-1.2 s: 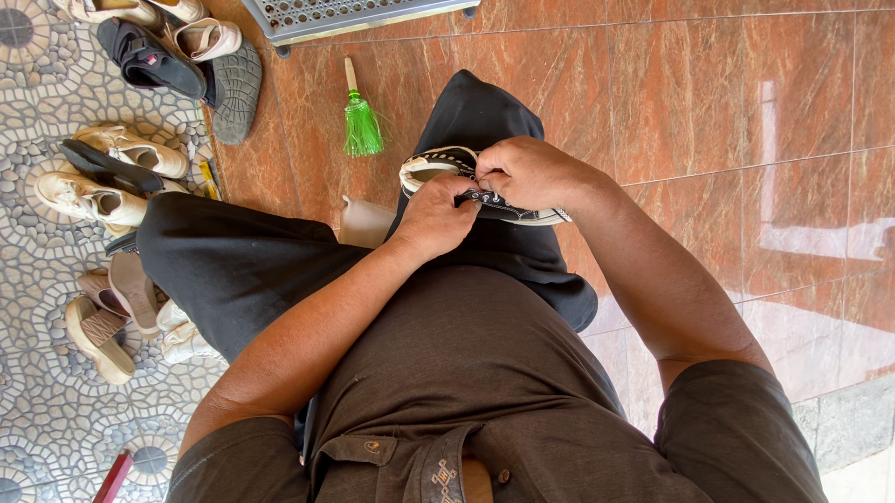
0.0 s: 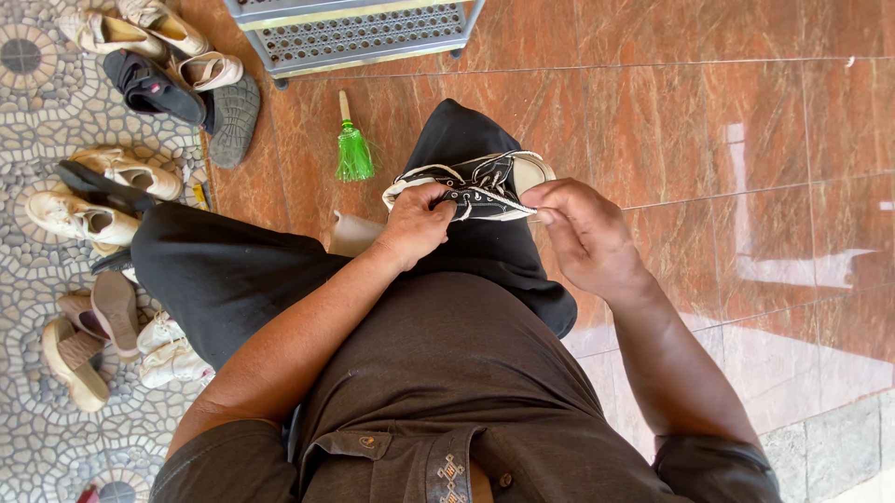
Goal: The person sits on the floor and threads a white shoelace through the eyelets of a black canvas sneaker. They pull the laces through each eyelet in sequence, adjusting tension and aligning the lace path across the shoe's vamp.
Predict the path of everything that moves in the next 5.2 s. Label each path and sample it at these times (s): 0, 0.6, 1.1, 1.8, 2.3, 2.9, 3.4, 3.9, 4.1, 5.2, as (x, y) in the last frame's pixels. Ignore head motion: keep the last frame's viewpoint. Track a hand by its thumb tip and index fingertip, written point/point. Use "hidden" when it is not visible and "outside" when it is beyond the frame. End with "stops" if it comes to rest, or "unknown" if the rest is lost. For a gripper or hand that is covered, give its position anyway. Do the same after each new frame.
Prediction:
white shoelace with black edging: (489, 190) (480, 188) (484, 195) (484, 196) (483, 176) (470, 184) (495, 209) (536, 227) (538, 229) (535, 220)
left hand: (453, 204)/(462, 204) (455, 209)/(463, 206) (458, 213)/(462, 209) (454, 222)/(462, 217) (459, 221)/(464, 217) (454, 220)/(463, 224) (453, 207)/(461, 211) (448, 209)/(459, 203) (438, 197)/(451, 186) (442, 202)/(439, 199)
right hand: (538, 208)/(539, 209) (479, 225)/(474, 222) (549, 205)/(535, 205) (557, 197)/(549, 198) (520, 180)/(521, 197) (472, 219)/(485, 217) (589, 237)/(568, 237) (717, 310)/(698, 314) (711, 320)/(693, 325) (813, 318)/(792, 306)

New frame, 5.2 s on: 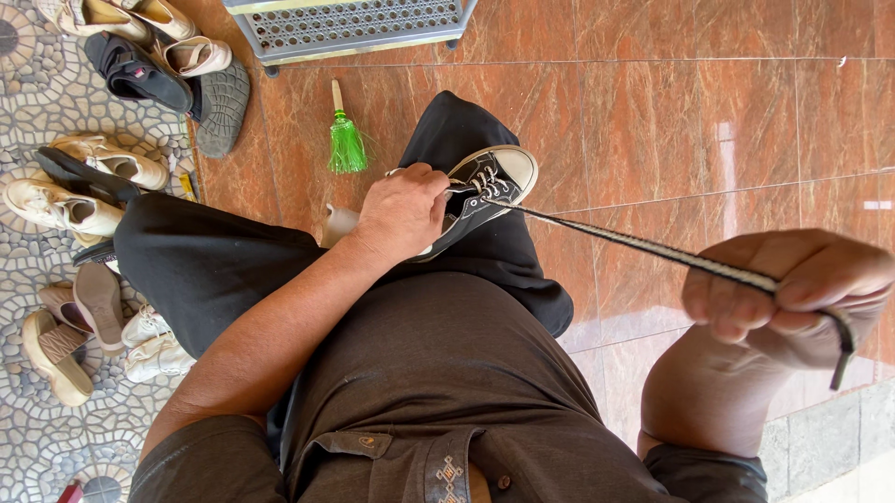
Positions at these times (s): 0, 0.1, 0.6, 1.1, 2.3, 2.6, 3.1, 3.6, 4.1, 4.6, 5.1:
black canvas sneaker: (467, 200) (472, 191) (480, 190) (471, 182) (464, 182) (463, 181) (464, 185) (475, 189) stops
white shoelace with black edging: (538, 215) (539, 214) (496, 207) (466, 178) (457, 175) (467, 186) (473, 188) (406, 169) (464, 175) (471, 180) (467, 188)
left hand: (440, 196)/(436, 192) (445, 196)/(442, 192) (454, 209)/(456, 200) (444, 184)/(448, 184) (438, 182)/(449, 177) (440, 178)/(444, 184) (421, 175)/(424, 178) (202, 122)/(206, 125) (355, 159)/(357, 158) (443, 203)/(449, 204) (448, 203)/(455, 203)
right hand: (815, 319)/(795, 306) (852, 316)/(821, 304) (554, 220)/(539, 220) (478, 189)/(479, 193) (461, 189)/(464, 190) (477, 168)/(477, 171) (499, 133)/(504, 125) (525, 152)/(529, 141) (528, 156)/(534, 152) (537, 173)/(543, 164) (537, 181)/(544, 166)

